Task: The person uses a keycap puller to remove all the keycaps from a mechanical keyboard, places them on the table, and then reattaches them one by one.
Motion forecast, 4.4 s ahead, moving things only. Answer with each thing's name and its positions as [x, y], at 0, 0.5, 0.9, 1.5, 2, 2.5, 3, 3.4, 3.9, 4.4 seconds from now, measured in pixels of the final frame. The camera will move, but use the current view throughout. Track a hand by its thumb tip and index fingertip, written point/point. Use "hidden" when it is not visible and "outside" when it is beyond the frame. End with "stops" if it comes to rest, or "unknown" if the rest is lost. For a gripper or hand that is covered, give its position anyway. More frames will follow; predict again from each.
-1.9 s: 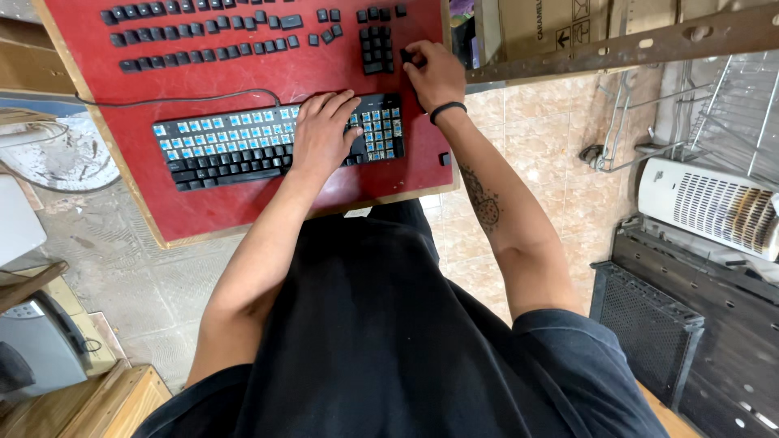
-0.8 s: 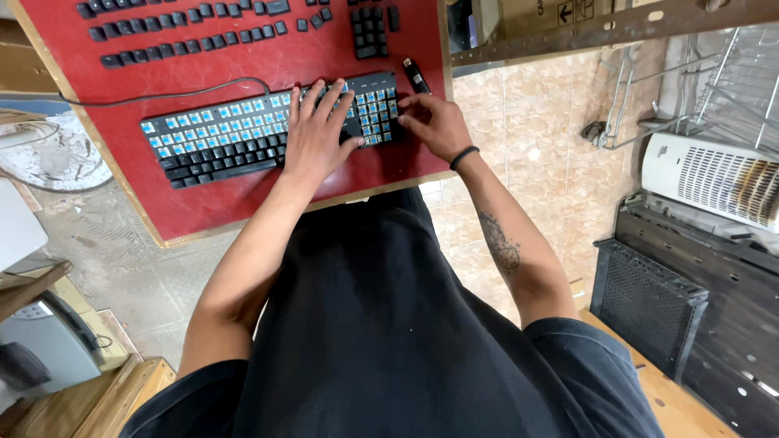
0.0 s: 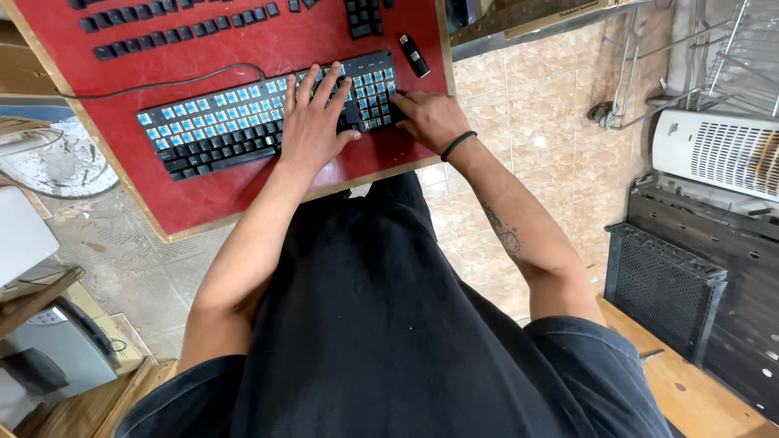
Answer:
long black keycap: [398, 112] [397, 112] [400, 112] [406, 112] [402, 101] [397, 89] [388, 88] [379, 87] stops
blue key switch: hidden hidden hidden hidden hidden [402, 95] [394, 95] [385, 92] stops
left hand: [359, 137]/[349, 78] [358, 137]/[348, 78] [358, 137]/[349, 80] [379, 107]/[402, 94] [385, 105]/[396, 114] [395, 96]/[404, 85] [386, 93]/[398, 81] [377, 94]/[386, 79] stops
right hand: [399, 124]/[394, 92] [397, 125]/[393, 97] [398, 126]/[394, 100] [403, 128]/[401, 96] [401, 119]/[409, 106] [406, 120]/[407, 110] [388, 107]/[398, 86] [378, 102]/[386, 87] [382, 103]/[390, 90] [380, 99]/[387, 79]

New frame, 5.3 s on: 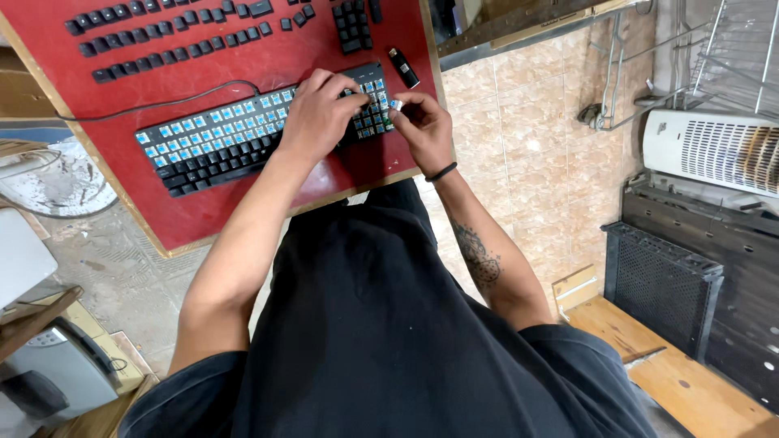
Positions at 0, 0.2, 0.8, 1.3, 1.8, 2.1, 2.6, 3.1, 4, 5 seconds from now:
long black keycap: [363, 101] [350, 104] [365, 112] [350, 106] [352, 111] [352, 111] [352, 111] [352, 111] [383, 44] [370, 45]
blue key switch: [396, 106] [400, 111] [387, 108] [393, 110] [389, 123] [389, 123] [389, 122] [390, 123] [391, 124] hidden
left hand: [358, 106]/[365, 98] [343, 112]/[362, 105] [393, 114]/[390, 102] [374, 113]/[371, 92] [318, 119]/[307, 92] [317, 117]/[307, 90] [318, 116]/[308, 88] [319, 117]/[309, 90] [296, 127]/[294, 116] [177, 175]/[154, 156]
right hand: [389, 111]/[394, 99] [392, 116]/[400, 103] [390, 111]/[395, 104] [395, 113]/[394, 106] [393, 126]/[391, 122] [392, 123]/[390, 120] [391, 121]/[397, 110] [373, 109]/[372, 100] [383, 50]/[394, 48] [374, 122]/[370, 113]

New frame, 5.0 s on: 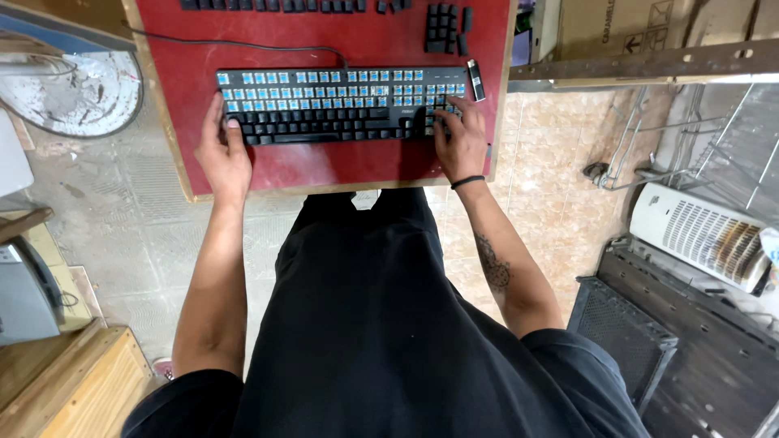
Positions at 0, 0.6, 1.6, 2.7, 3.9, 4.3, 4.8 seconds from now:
black mechanical keyboard: [342, 106] [327, 86] [343, 105] [351, 106] stops
wide black keycap: hidden hidden [239, 129] [245, 114] [202, 29] [212, 13] [212, 15]
left hand: [230, 119]/[215, 93] [202, 95]/[196, 72] [237, 131]/[229, 115] [230, 137]/[232, 125] [205, 40]/[196, 20] [204, 16]/outside [208, 16]/[203, 6]
right hand: [435, 120]/[435, 110] [418, 123]/[413, 117] [251, 136]/[244, 117] [247, 124]/[249, 116] [302, 128]/[298, 122] [309, 135]/[306, 128] [305, 137]/[300, 129]

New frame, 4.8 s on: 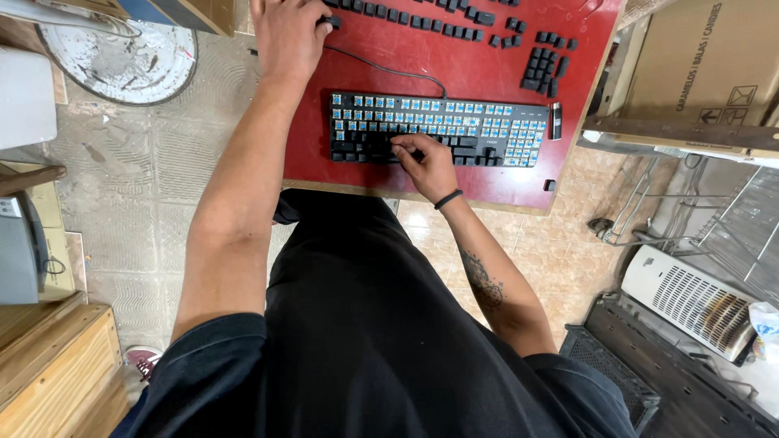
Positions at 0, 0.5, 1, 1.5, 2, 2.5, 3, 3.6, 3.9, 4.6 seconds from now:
small black keycap: hidden hidden hidden hidden [349, 138] [351, 139] [353, 140] [348, 27] [346, 32] [356, 87]
blue key switch: hidden hidden hidden hidden hidden hidden hidden [341, 27] [340, 31] [352, 87]
left hand: [329, 22]/[328, 12] [328, 17]/[327, 11] [326, 21]/[325, 3] [335, 28]/[350, 6] [333, 121]/[334, 105] [346, 157]/[337, 114] [350, 160]/[337, 116] [336, 145]/[322, 110] [327, 125]/[319, 99] [358, 84]/[354, 70]
right hand: [394, 148]/[390, 140] [393, 146]/[390, 141] [399, 115]/[395, 109] [367, 53]/[361, 15] [381, 121]/[374, 113] [356, 146]/[357, 135] [356, 137]/[358, 126] [351, 39]/[349, 23] [352, 41]/[352, 27] [354, 90]/[355, 77]

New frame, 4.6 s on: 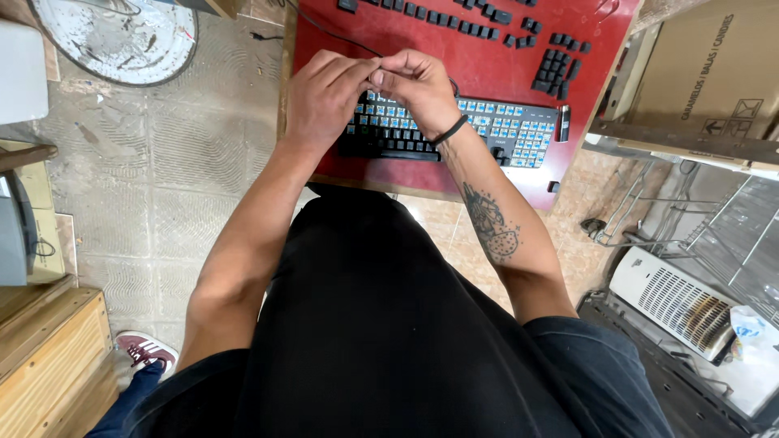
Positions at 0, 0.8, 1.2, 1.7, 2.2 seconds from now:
small black keycap: [376, 77] [409, 125] [413, 132] [414, 136] [410, 140]
blue key switch: [370, 77] [361, 135] [366, 133] [365, 129] hidden
left hand: [378, 74]/[375, 60] [362, 137]/[362, 129] [367, 132]/[366, 127] [365, 128]/[361, 134] [356, 117]/[355, 102]
right hand: [372, 80]/[374, 66] [402, 125]/[405, 113] [408, 131]/[409, 123] [408, 137]/[410, 129] [405, 140]/[406, 132]

